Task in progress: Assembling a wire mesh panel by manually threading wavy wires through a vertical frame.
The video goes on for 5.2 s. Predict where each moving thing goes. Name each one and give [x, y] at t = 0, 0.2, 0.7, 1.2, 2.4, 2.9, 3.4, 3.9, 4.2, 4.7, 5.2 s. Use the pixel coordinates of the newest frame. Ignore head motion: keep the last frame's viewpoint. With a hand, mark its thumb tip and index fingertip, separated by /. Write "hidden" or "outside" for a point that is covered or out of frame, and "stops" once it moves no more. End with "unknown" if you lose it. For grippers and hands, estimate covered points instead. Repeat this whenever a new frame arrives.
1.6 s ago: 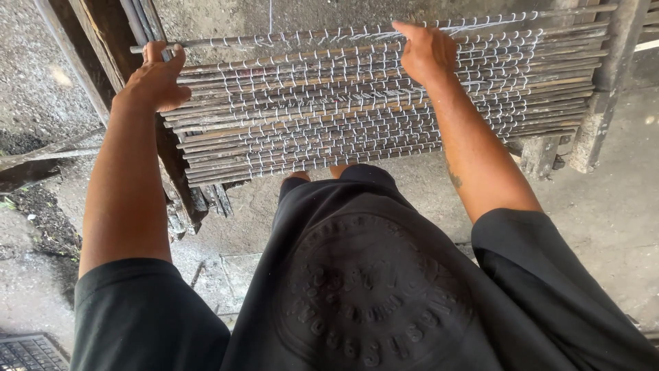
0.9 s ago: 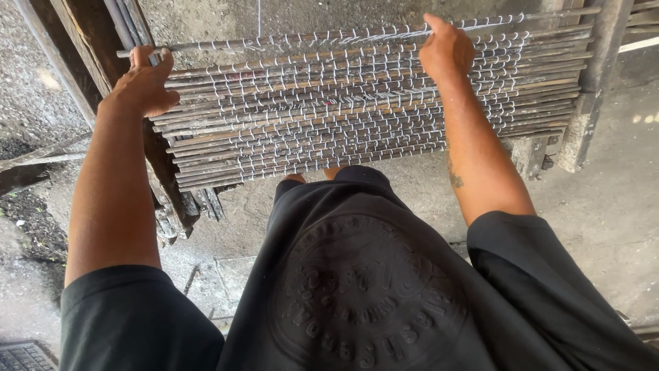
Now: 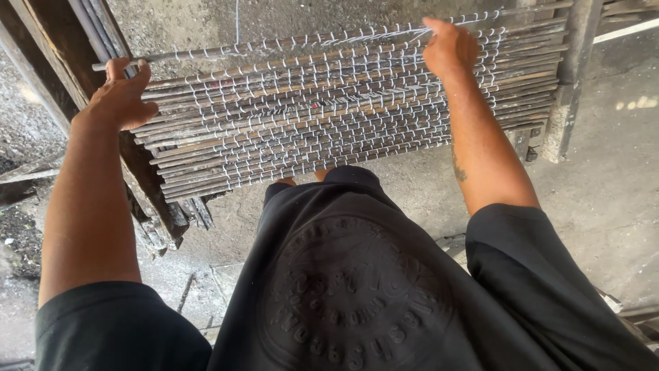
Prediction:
thin rod draped with white strands: [332, 37] [331, 37] [327, 41] [327, 42] [322, 40] [335, 49] [304, 44] [304, 44] hidden hidden hidden
thin rod draped with white strands: hidden hidden hidden hidden hidden hidden hidden hidden outside [305, 13] [286, 16]
left hand: [144, 111]/[149, 69] [145, 113]/[149, 68] [147, 112]/[151, 69] [147, 112]/[150, 68] [147, 107]/[144, 67] [151, 103]/[135, 71] unknown
right hand: [438, 45]/[430, 18] [449, 36]/[442, 11] [460, 48]/[450, 18] [475, 39]/[470, 13] [508, 39]/[501, 11] [506, 29]/[497, 9] [243, 9]/outside [239, 17]/[238, 16] [278, 10]/outside [280, 95]/[272, 82] [190, 65]/[175, 32]

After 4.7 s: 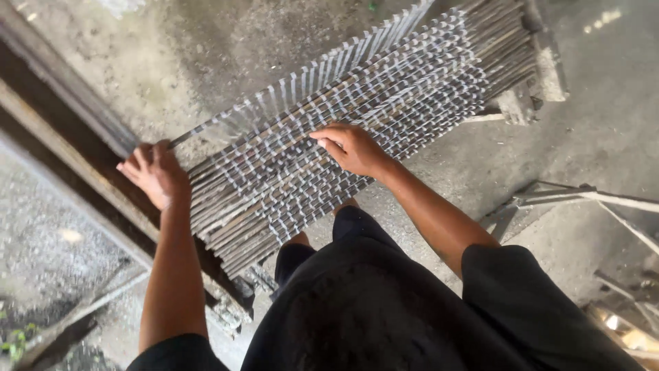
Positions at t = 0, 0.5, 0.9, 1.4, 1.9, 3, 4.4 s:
thin rod draped with white strands: [304, 71] [299, 78] [294, 86] [293, 86] [295, 87] [305, 82] [311, 80]
left hand: [168, 160]/[172, 146] [192, 165]/[194, 136] [196, 162]/[197, 136] [191, 168]/[198, 136] [188, 168]/[184, 136] [187, 192]/[174, 155] [189, 195]/[182, 156]
right hand: [321, 141]/[309, 133] [232, 149]/[214, 129] [228, 147]/[205, 124] [227, 137]/[213, 119] [235, 131]/[226, 113] [265, 118]/[256, 97] [453, 17]/outside

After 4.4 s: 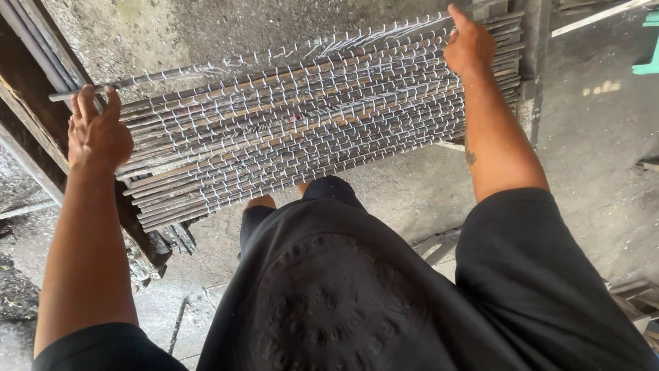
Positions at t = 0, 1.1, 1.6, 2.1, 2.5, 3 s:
right hand: [454, 36]/[453, 7] [429, 39]/[420, 14] [416, 40]/[405, 18] [398, 41]/[385, 21] [383, 43]/[370, 23] [365, 48]/[350, 30]

